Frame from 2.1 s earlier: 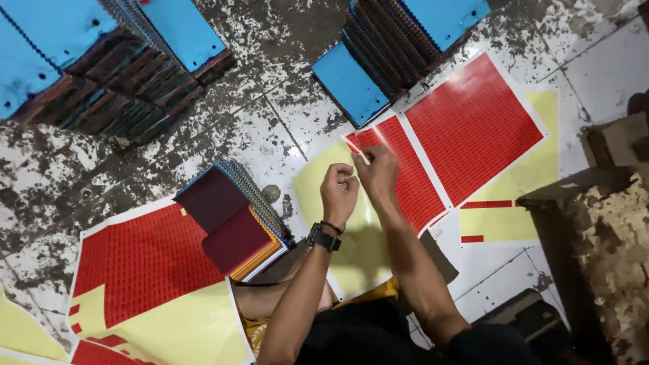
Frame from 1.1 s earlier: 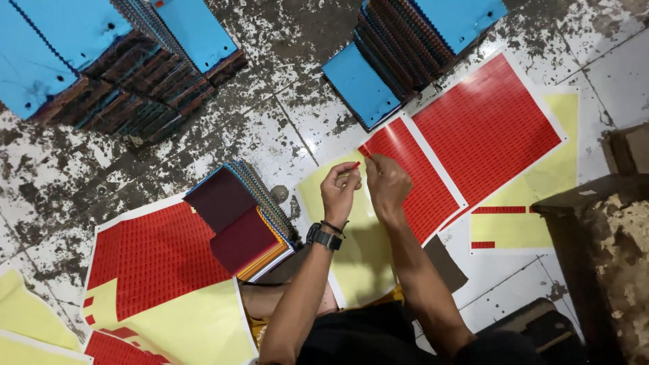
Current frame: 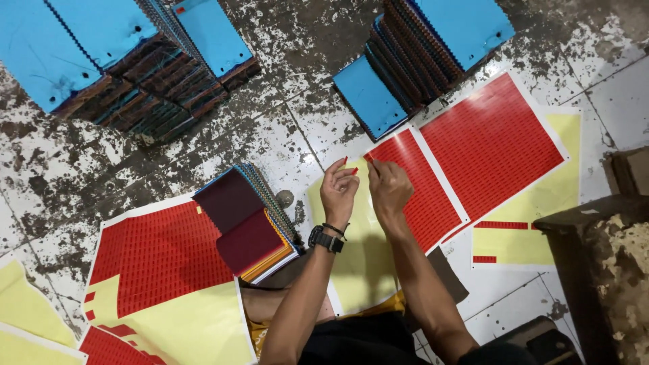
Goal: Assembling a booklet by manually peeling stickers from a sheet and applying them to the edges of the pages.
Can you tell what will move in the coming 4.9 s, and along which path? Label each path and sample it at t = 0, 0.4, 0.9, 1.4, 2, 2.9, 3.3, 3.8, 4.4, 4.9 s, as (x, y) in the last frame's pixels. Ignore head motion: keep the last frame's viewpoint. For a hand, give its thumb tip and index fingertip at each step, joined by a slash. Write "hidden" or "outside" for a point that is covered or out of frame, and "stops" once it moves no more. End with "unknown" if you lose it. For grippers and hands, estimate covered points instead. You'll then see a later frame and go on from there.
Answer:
small red sticker: hidden hidden hidden hidden hidden hidden (347, 173) (344, 164) (341, 164) (332, 165)
small red sticker: (355, 170) (351, 160) (344, 160) (342, 155) (339, 158) (339, 155) (333, 157) (333, 155) (331, 154) (323, 157)
small red sticker: (346, 159) (347, 152) (342, 152) (340, 148) (337, 152) (335, 150) hidden hidden hidden hidden
left hand: (358, 180)/(344, 160) (364, 178)/(345, 153) (359, 180)/(338, 153) (360, 175)/(336, 150) (353, 177)/(334, 152) (351, 176)/(331, 151) (344, 180)/(328, 155) (346, 181)/(331, 156) (352, 178)/(330, 154) (341, 179)/(322, 159)
right hand: (370, 166)/(373, 165) (369, 170)/(373, 169) (364, 168)/(368, 165) (367, 163)/(375, 155) (355, 173)/(358, 171) (354, 176)/(357, 174) (365, 163)/(370, 159) (363, 165)/(368, 165) (363, 158)/(371, 153) (362, 162)/(368, 159)

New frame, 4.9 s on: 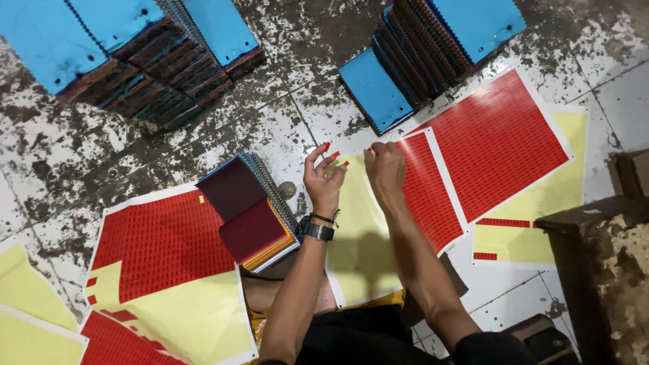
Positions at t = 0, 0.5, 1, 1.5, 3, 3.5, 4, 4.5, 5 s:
fabric swatch booklet: (247, 212) (247, 212) (247, 212) (247, 212) (247, 212) (251, 212) (264, 211) stops
mostly peeled yellow sticker sheet: (389, 213) (386, 213) (386, 215) (383, 219) (373, 216) stops
small red sticker: (346, 164) (328, 176) (296, 191) (301, 193) (184, 231) (200, 192) (195, 191) hidden hidden
small red sticker: (336, 155) (318, 165) (282, 181) (289, 182) hidden hidden hidden hidden hidden
small red sticker: (327, 147) (308, 160) (268, 178) (276, 181) hidden hidden hidden hidden hidden
small red sticker: hidden hidden hidden hidden (192, 269) hidden hidden hidden (187, 241)
left hand: (345, 169)/(325, 149) (320, 175)/(305, 159) (276, 194)/(267, 179) (272, 196)/(272, 180) (155, 231)/(185, 225) (182, 207)/(172, 193) (203, 199)/(194, 191) (212, 185)/(205, 182) (169, 212)/(153, 197)
right hand: (366, 154)/(371, 150) (366, 157)/(366, 157) (366, 156)/(368, 156) (359, 160)/(366, 160) (194, 229)/(191, 223) (206, 193)/(207, 192) (202, 189)/(204, 191) (220, 186)/(207, 174) (222, 191)/(221, 192)

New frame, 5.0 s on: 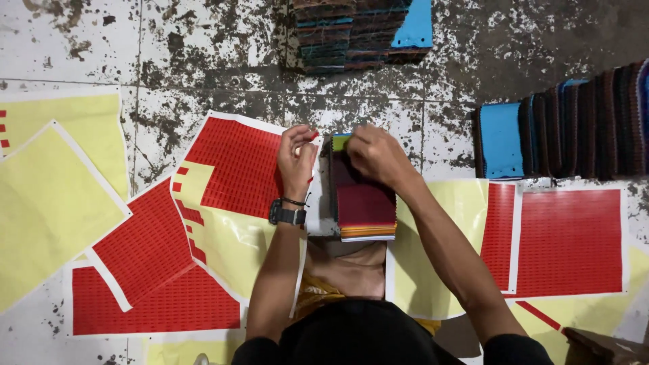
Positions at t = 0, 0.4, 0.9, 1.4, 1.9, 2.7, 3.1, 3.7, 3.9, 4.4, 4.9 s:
left hand: (310, 146)/(307, 127) (330, 154)/(334, 136) (328, 156)/(325, 129) (322, 157)/(337, 144) (317, 159)/(326, 136) (331, 163)/(336, 133) (320, 165)/(331, 148) (327, 152)/(340, 146) (327, 156)/(339, 147) (327, 154)/(330, 134) (330, 153)/(332, 136)
right hand: (353, 154)/(354, 154) (345, 150)/(342, 148) (349, 147)/(348, 146) (348, 151)/(347, 149) (345, 140)/(354, 144) (348, 151)/(346, 150) (351, 147)/(351, 148) (355, 145)/(351, 134) (352, 139)/(357, 142) (350, 163)/(347, 157) (347, 159)/(345, 157)

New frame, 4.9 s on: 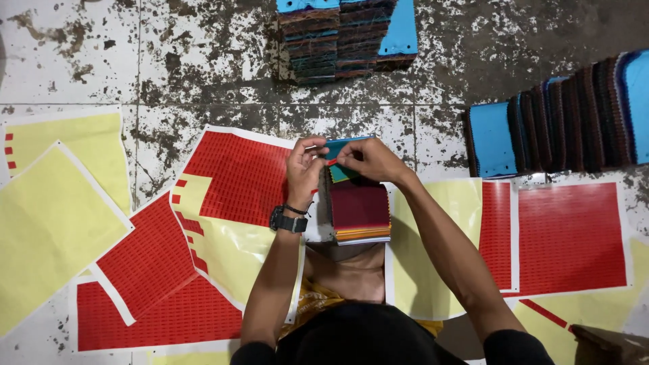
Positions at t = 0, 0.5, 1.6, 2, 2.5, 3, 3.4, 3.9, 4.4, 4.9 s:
small red sticker: (314, 191) hidden (315, 180) (337, 167) (325, 167) (334, 149) hidden hidden hidden hidden
left hand: (322, 158)/(323, 142) (317, 159)/(318, 142) (309, 141)/(313, 136) (333, 124)/(345, 123) (311, 141)/(312, 135) (321, 156)/(321, 145) (333, 153)/(324, 146) (328, 157)/(321, 143) (328, 153)/(342, 150) (332, 173)/(340, 151)
right hand: (339, 164)/(337, 161) (341, 149)/(341, 154) (354, 160)/(355, 161) (344, 169)/(340, 167) (335, 168)/(331, 168) (342, 150)/(341, 154) (339, 158)/(344, 155) (351, 146)/(354, 152) (375, 176)/(347, 149) (359, 157)/(355, 149)

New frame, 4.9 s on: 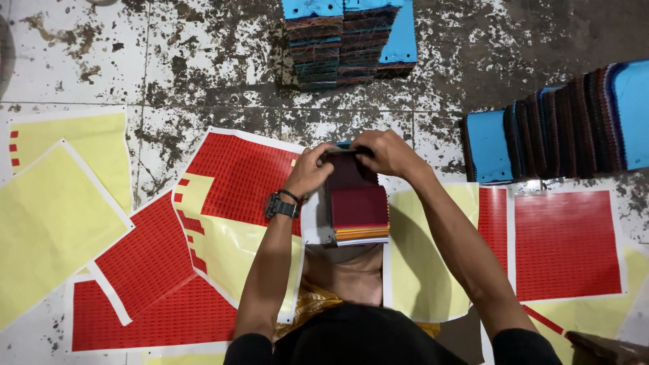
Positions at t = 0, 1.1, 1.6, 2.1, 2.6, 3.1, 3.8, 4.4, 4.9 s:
half-peeled red sticker sheet: (240, 216) (240, 216) (240, 216) (240, 216) (243, 238) (244, 233) (245, 241) stops
left hand: (331, 173)/(339, 152) (340, 175)/(345, 168) (343, 179)/(347, 164) (277, 221)/(276, 210) (273, 296)/(252, 275) (282, 285)/(273, 274) (292, 288)/(286, 285) (286, 284)/(282, 282) (291, 283)/(274, 269)
right hand: (358, 158)/(353, 150) (365, 187)/(361, 188) (352, 189)/(357, 190) (322, 235)/(316, 222) (293, 268)/(286, 258) (292, 275)/(295, 261) (302, 284)/(294, 279) (295, 275)/(295, 261) (300, 286)/(295, 278)

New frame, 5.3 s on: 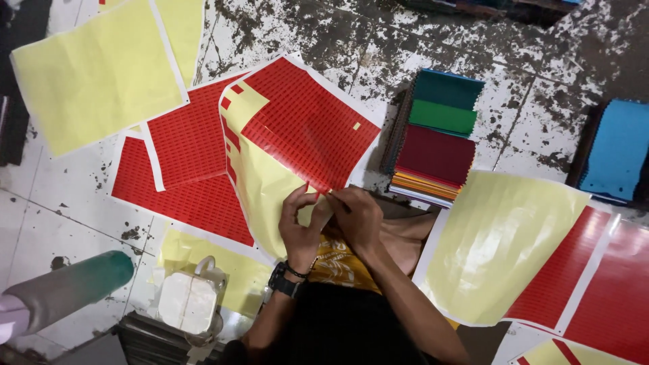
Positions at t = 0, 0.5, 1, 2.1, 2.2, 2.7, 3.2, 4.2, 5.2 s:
half-peeled red sticker sheet: (294, 152) (296, 152) (292, 152) (291, 148) (293, 147) (287, 148) (292, 147) (288, 139) (288, 139)
small red sticker: hidden hidden hidden (309, 198) (308, 197) (307, 192) (299, 193) (393, 149) (435, 78)
left hand: (323, 204)/(305, 187) (317, 207)/(293, 183) (320, 203)/(294, 180) (307, 198)/(279, 177) (305, 197)/(277, 180) (276, 194)/(270, 178) (261, 196)/(262, 179) (372, 135)/(391, 146) (422, 86)/(425, 70)
right hand: (327, 198)/(332, 193) (335, 198)/(332, 189) (335, 199)/(334, 180) (321, 192)/(329, 179) (318, 191)/(329, 180) (299, 223)/(306, 222) (315, 187)/(324, 179) (403, 156)/(402, 147) (442, 82)/(439, 83)

